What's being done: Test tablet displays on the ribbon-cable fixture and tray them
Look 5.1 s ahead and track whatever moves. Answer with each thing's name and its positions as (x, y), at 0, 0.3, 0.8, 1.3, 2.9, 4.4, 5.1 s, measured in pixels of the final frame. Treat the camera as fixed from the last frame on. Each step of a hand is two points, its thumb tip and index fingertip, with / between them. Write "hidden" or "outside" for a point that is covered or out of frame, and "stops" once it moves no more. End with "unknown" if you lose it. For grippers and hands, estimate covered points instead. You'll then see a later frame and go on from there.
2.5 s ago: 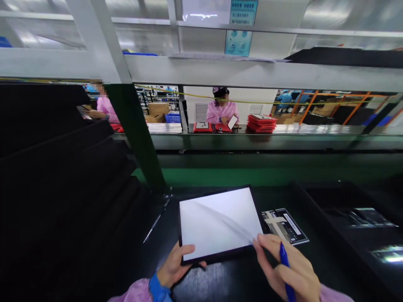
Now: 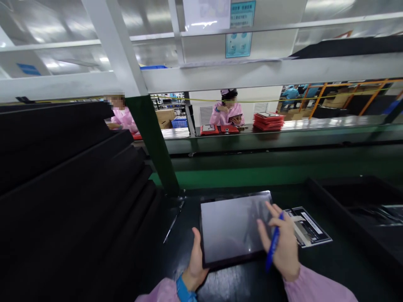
tablet display panel: (238, 228) (241, 230) (228, 220) (226, 220) (238, 249) (251, 266) (251, 266)
blue marker pen: (274, 242) (243, 271) (293, 238) (293, 236) (331, 267) (306, 256) (301, 269)
orange ribbon cable: hidden hidden (277, 218) (277, 218) (277, 218) (277, 218) (286, 238)
left hand: (198, 225)/(217, 223) (195, 224)/(214, 220) (187, 222)/(204, 215) (185, 222)/(197, 216) unknown
right hand: (261, 219)/(266, 227) (238, 256)/(230, 264) (276, 215)/(285, 222) (272, 219)/(282, 221) (284, 243)/(307, 246) (275, 238)/(287, 258) (284, 236)/(273, 227)

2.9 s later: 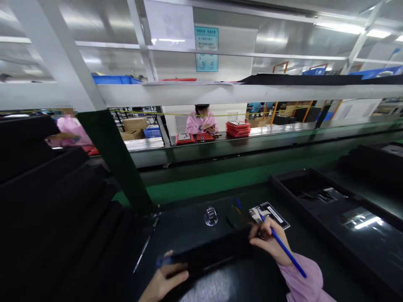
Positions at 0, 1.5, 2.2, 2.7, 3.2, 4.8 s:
tablet display panel: (211, 253) (224, 266) (224, 266) (224, 266) (224, 266) (226, 241)
blue marker pen: (283, 247) (269, 243) (265, 256) (251, 256) (252, 255) (303, 248)
orange ribbon cable: (238, 211) (238, 211) (247, 231) (255, 225) (254, 225) hidden
right hand: (250, 236)/(268, 234) (245, 233)/(256, 249) (251, 230)/(242, 224) (243, 243)/(238, 248) (243, 241)/(241, 247) (263, 223)/(260, 211)

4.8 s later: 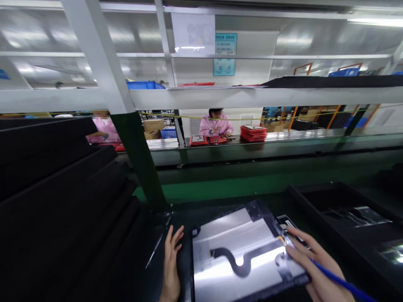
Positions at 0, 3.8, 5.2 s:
tablet display panel: hidden (183, 267) (235, 281)
blue marker pen: (337, 280) (260, 240) (274, 248)
orange ribbon cable: hidden (255, 258) (255, 238)
left hand: (170, 242)/(169, 224) (148, 250)/(153, 234) (228, 294)/(242, 288)
right hand: (284, 241)/(280, 226) (244, 225)/(240, 229) (248, 239)/(248, 236)

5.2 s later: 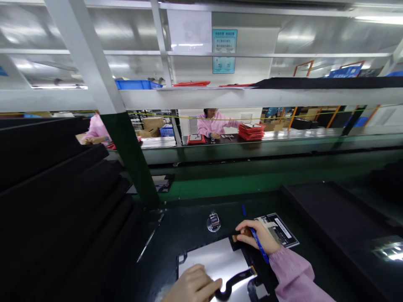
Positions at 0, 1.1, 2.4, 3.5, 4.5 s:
blue marker pen: (259, 244) (259, 259) (262, 261) (261, 267) (286, 236)
orange ribbon cable: (242, 235) (240, 244) (242, 244) (248, 234) (259, 235)
left hand: (213, 287)/(227, 282) (234, 256)/(231, 271) (231, 261)/(229, 272) (238, 257)/(232, 273) unknown
right hand: (234, 236)/(235, 233) (235, 243)/(230, 243) (238, 245)/(234, 246) (237, 253)/(230, 251) (272, 216)/(271, 223)

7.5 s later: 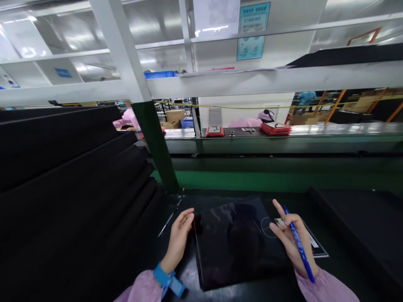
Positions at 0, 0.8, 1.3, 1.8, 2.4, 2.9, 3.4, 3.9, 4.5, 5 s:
tablet display panel: (239, 243) (239, 234) (227, 234) (225, 235) (226, 235) (228, 237) (230, 240) (231, 242) (225, 234) (228, 234)
blue marker pen: (299, 244) (311, 258) (304, 265) (288, 247) (269, 227) (286, 248) (286, 249) (287, 252) (270, 246) (221, 275)
left hand: (194, 212)/(194, 208) (200, 253)/(203, 224) (198, 240)/(199, 228) (201, 241)/(199, 226) (199, 240)/(198, 226) (177, 225)/(203, 222) (192, 232)/(202, 225) (189, 226)/(201, 222) (187, 221)/(204, 218) (186, 221)/(203, 219)
right hand: (269, 222)/(283, 226) (281, 229)/(294, 239) (272, 249)/(289, 257) unknown

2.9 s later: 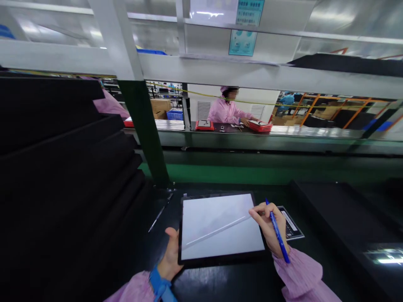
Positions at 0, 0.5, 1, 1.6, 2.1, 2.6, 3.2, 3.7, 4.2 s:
tablet display panel: (222, 226) (224, 230) (224, 232) (219, 224) (222, 224) (217, 226) (213, 228) (213, 231) (219, 247)
blue marker pen: (278, 232) (276, 233) (276, 236) (264, 232) (219, 262) (272, 252) (281, 227) (278, 224) (306, 270)
left hand: (170, 218)/(196, 214) (186, 225)/(196, 218) (183, 218)/(194, 214) (181, 214)/(197, 211) (180, 214)/(197, 211) (182, 215)/(193, 212) (181, 217)/(192, 213) (181, 218)/(191, 214) (184, 253)/(191, 246)
right hand: (251, 209)/(267, 218) (259, 207)/(269, 215) (261, 210)/(270, 218) (251, 210)/(255, 212) (215, 252)/(209, 258) (261, 232)/(270, 241) (274, 215)/(274, 215) (273, 213)/(273, 213) (263, 244)/(286, 250)

